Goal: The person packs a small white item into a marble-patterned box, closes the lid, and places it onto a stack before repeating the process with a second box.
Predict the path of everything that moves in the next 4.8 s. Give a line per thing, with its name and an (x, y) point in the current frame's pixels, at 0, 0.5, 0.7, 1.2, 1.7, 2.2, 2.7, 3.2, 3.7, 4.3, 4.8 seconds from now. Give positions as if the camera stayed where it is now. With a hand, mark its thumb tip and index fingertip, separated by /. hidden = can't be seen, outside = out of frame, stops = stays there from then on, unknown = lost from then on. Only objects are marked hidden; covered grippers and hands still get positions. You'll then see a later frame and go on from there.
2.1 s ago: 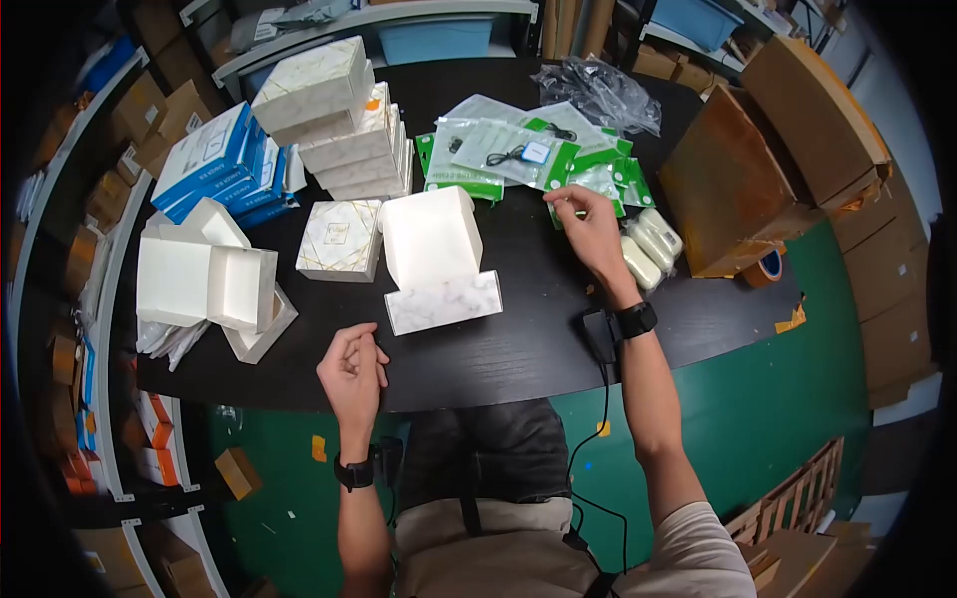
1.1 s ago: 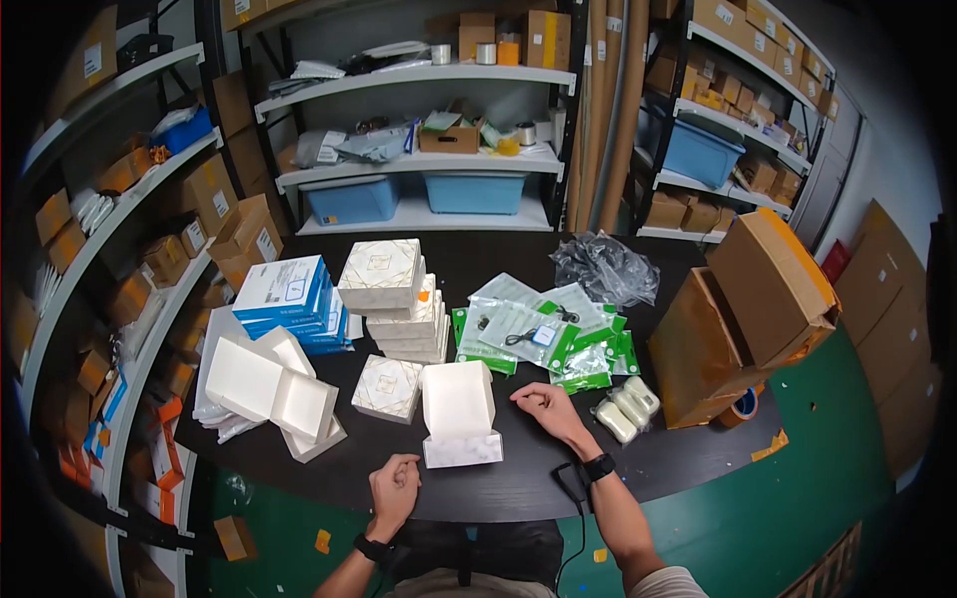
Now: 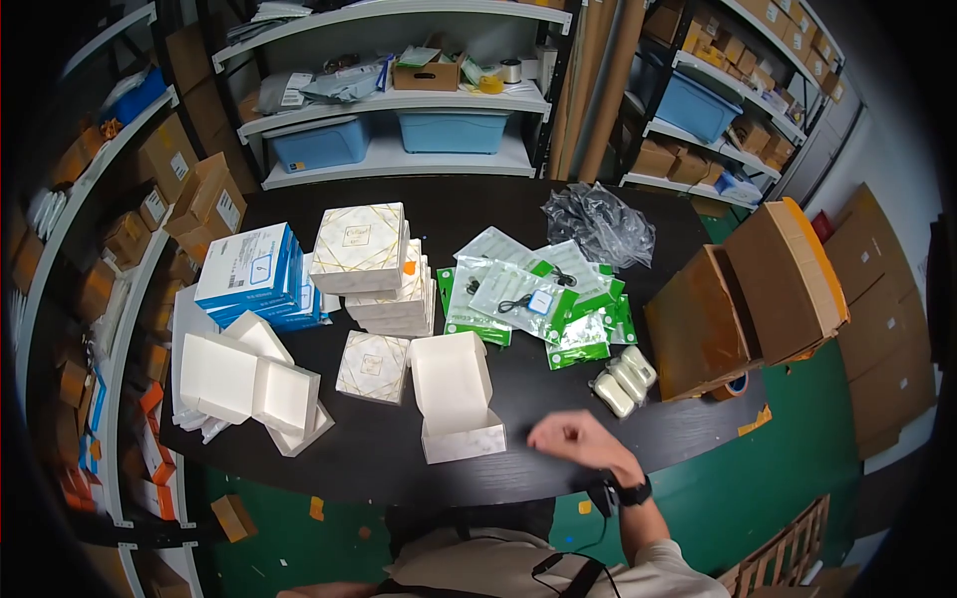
left hand: outside/(385, 590) outside/(390, 589) outside/(387, 586) outside/(384, 583) (398, 555)/(395, 534) (427, 527)/(416, 507) (424, 513)/(415, 495) (426, 511)/(419, 507) (411, 515)/(407, 518) unknown
right hand: (537, 445)/(528, 442) (577, 575)/(561, 566) (576, 576)/(574, 569) (540, 561)/(537, 559) (534, 525)/(534, 519) (508, 510)/(526, 490) (505, 513)/(506, 498) (520, 514)/(510, 501) (511, 522)/(527, 509) (518, 503)/(523, 497) (510, 495)/(514, 489)

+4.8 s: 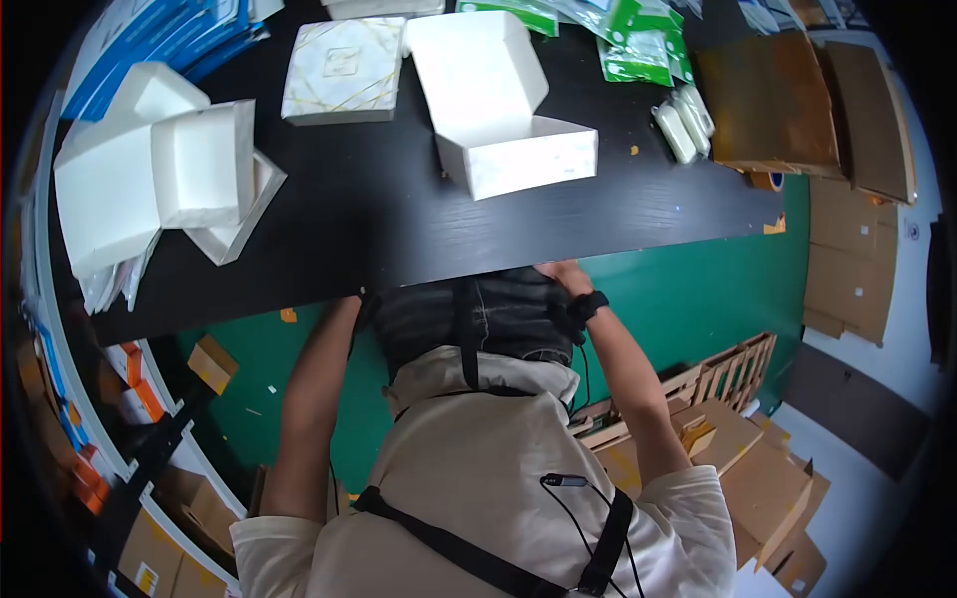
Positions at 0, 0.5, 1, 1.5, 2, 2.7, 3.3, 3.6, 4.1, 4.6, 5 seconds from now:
marble-patterned box: (501, 127) (501, 127) (501, 127) (501, 127) (497, 131) (499, 136) (510, 145) (517, 140) (518, 146) (540, 200) (523, 216)
small white plastic-wrapped item: (689, 124) (689, 124) (689, 124) (689, 124) (689, 124) (689, 122) (506, 175) (503, 181) (530, 191) hidden hidden
right hand: (521, 251)/(522, 243) (561, 293)/(556, 290) (533, 253)/(531, 238) (643, 270)/(625, 247) (700, 140)/(710, 123) (684, 130)/(694, 131) (521, 208)/(532, 165) (520, 203)/(535, 161) (575, 139)/(588, 82) (610, 218)/(613, 146) (592, 266)/(581, 208)

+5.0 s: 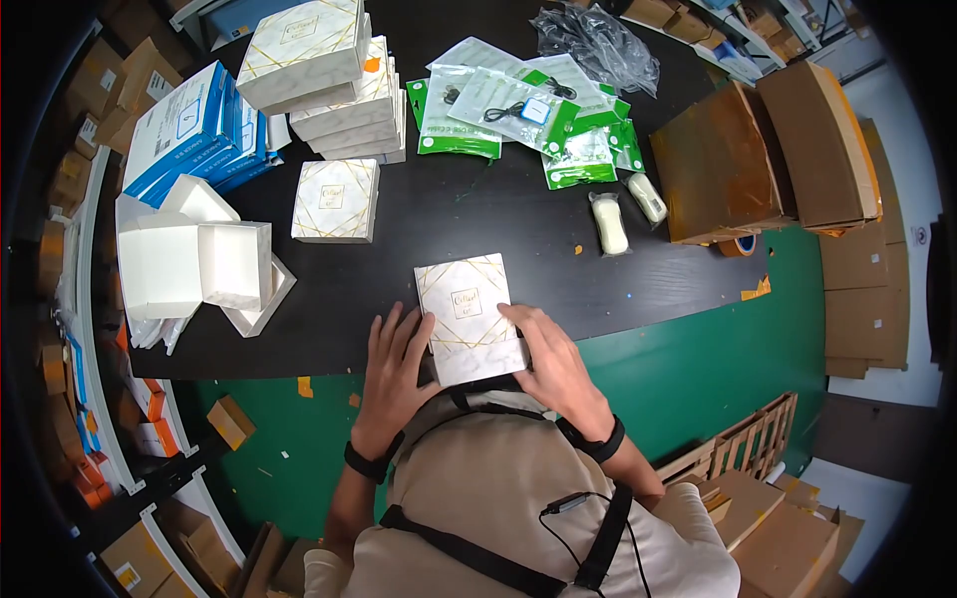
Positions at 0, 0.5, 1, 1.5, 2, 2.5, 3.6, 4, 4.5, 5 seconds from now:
marble-patterned box: (470, 317) (465, 322) (472, 284) (472, 289) (471, 285) (473, 319) (442, 187) stops
marble-patterned box: (335, 200) (335, 200) (335, 200) (335, 200) (335, 200) (335, 200) (335, 200) (338, 201) (339, 214) (354, 293)
small white plastic-wrapped item: (609, 224) (609, 224) (609, 224) (609, 224) (609, 224) (609, 224) (602, 220) (592, 231) (562, 227) (576, 222)
left hand: (425, 363)/(432, 317) (426, 356)/(422, 321) (432, 307)/(429, 272) (426, 274)/(430, 273) (428, 291)/(430, 275) (430, 358)/(422, 307) (370, 252)/(357, 214) (367, 226)/(323, 196) (362, 245)/(321, 212) (382, 333)/(343, 290)
right hand: (525, 356)/(505, 309) (511, 359)/(504, 305) (505, 305)/(499, 254) (519, 281)/(510, 262) (518, 296)/(511, 266) (517, 347)/(507, 296) (585, 231)/(600, 188) (592, 254)/(600, 225) (565, 250)/(568, 221) (575, 263)/(580, 235)

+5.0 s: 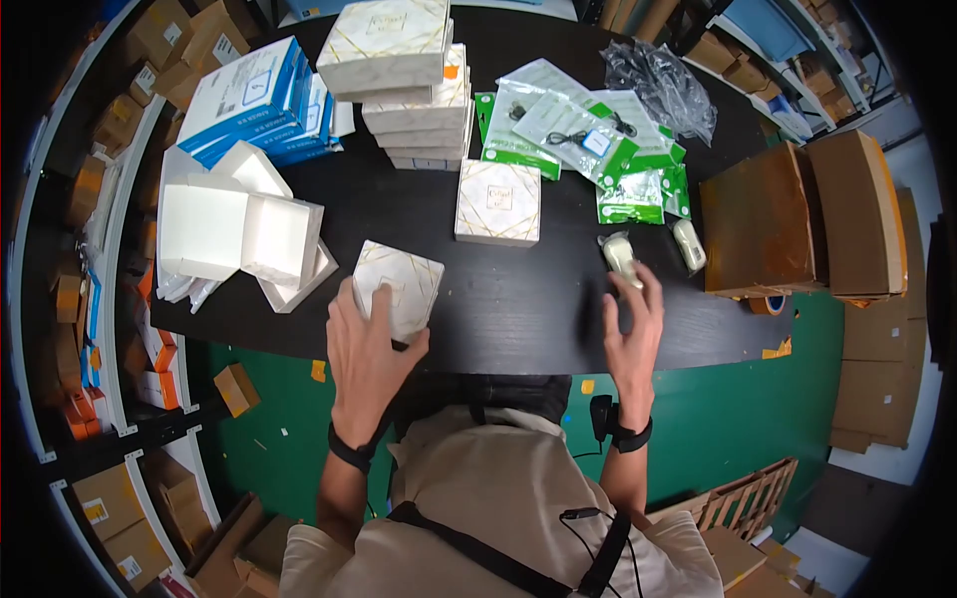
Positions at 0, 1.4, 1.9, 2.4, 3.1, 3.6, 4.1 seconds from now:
marble-patterned box: (396, 290) (494, 337) (493, 355) (501, 350) (504, 354) (500, 347) (507, 332)
left hand: (417, 334)/(387, 285) (468, 391)/(454, 323) (456, 389)/(467, 352) (480, 375)/(472, 325) (489, 377)/(478, 335) (483, 381)/(462, 314) (480, 390)/(464, 325)
right hand: (614, 298)/(623, 272) (527, 379)/(532, 322) (529, 408)/(528, 353) (529, 373)/(532, 331) (539, 352)/(537, 341) (540, 357)/(539, 352) (582, 281)/(589, 253)

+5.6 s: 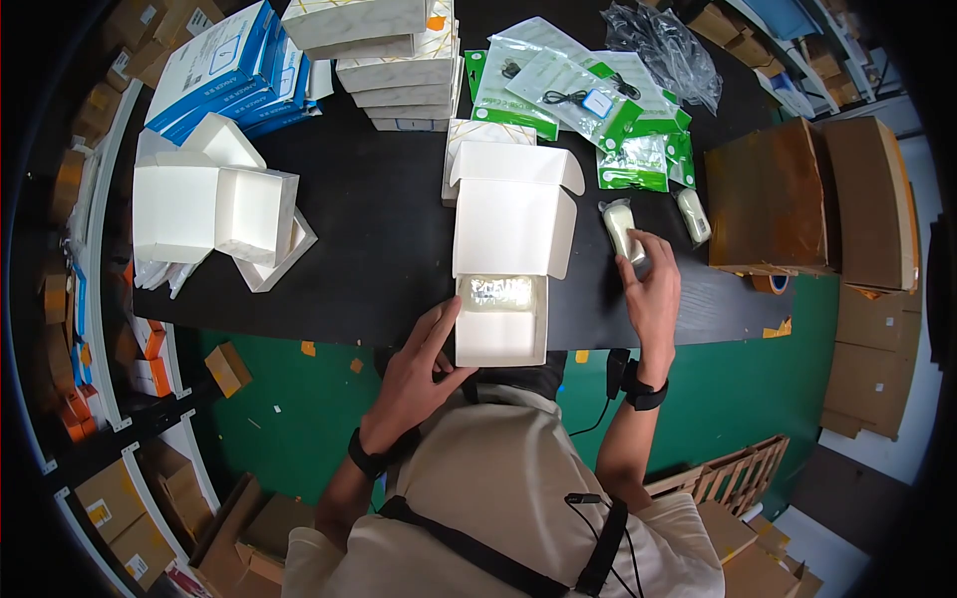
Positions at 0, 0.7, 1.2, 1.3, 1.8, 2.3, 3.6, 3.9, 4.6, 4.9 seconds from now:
small white plastic-wrapped item: (622, 232) (596, 269) (556, 294) (536, 297) (508, 286) (507, 292) (505, 305) (508, 305) (648, 240) (663, 221)
left hand: (469, 368)/(457, 296) (470, 349)/(455, 290) (475, 332)/(455, 280) stops
right hand: (623, 259)/(634, 233) (592, 288)/(612, 258) (554, 318)/(575, 268) (538, 318)/(558, 267) (500, 304)/(523, 249) (497, 310)/(522, 257) (492, 332)/(515, 266) (501, 330)/(515, 266) (639, 247)/(665, 207) (670, 226)/(697, 192)

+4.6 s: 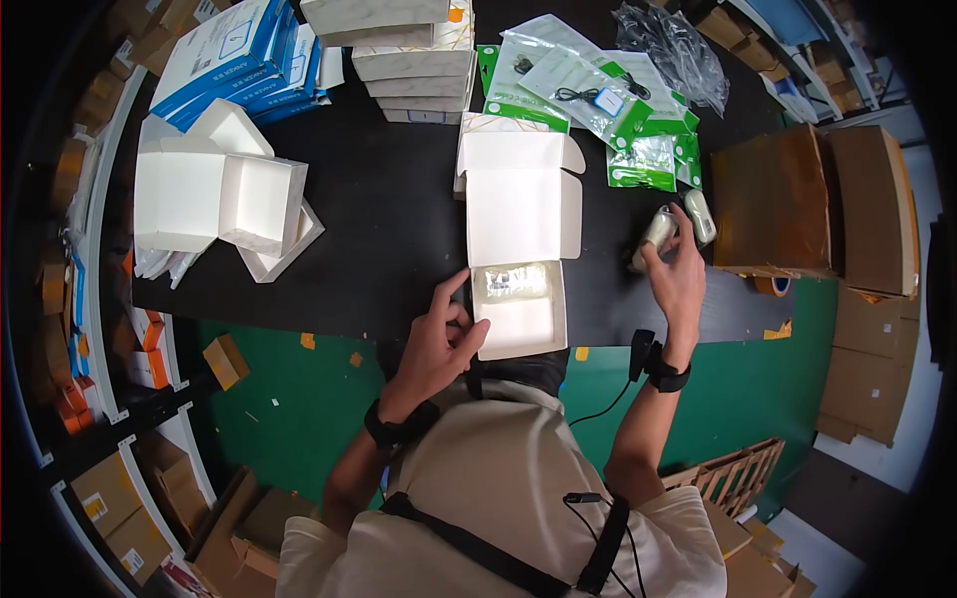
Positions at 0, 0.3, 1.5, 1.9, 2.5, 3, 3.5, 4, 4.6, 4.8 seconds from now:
marble-patterned box: (516, 266) (517, 266) (524, 266) (526, 273) (524, 314) (527, 318) (515, 321) (521, 305) stops
small white plastic-wrapped item: (655, 239) (670, 220) stops
left hand: (485, 326)/(464, 272) (485, 326)/(465, 272) (483, 316)/(471, 261) (477, 273)/(457, 212) (487, 297)/(483, 263) (487, 322)/(484, 276) (470, 337)/(484, 306) (481, 324)/(479, 268) (475, 302)/(478, 273) (472, 295)/(472, 286)
right hand: (647, 246)/(673, 207) (678, 226)/(705, 193) (573, 253)/(564, 240) (574, 268)/(574, 241) (575, 305)/(586, 272) (555, 328)/(568, 286) (537, 352)/(544, 313) (569, 339)/(575, 293) (579, 296)/(570, 281) (577, 290)/(569, 282)

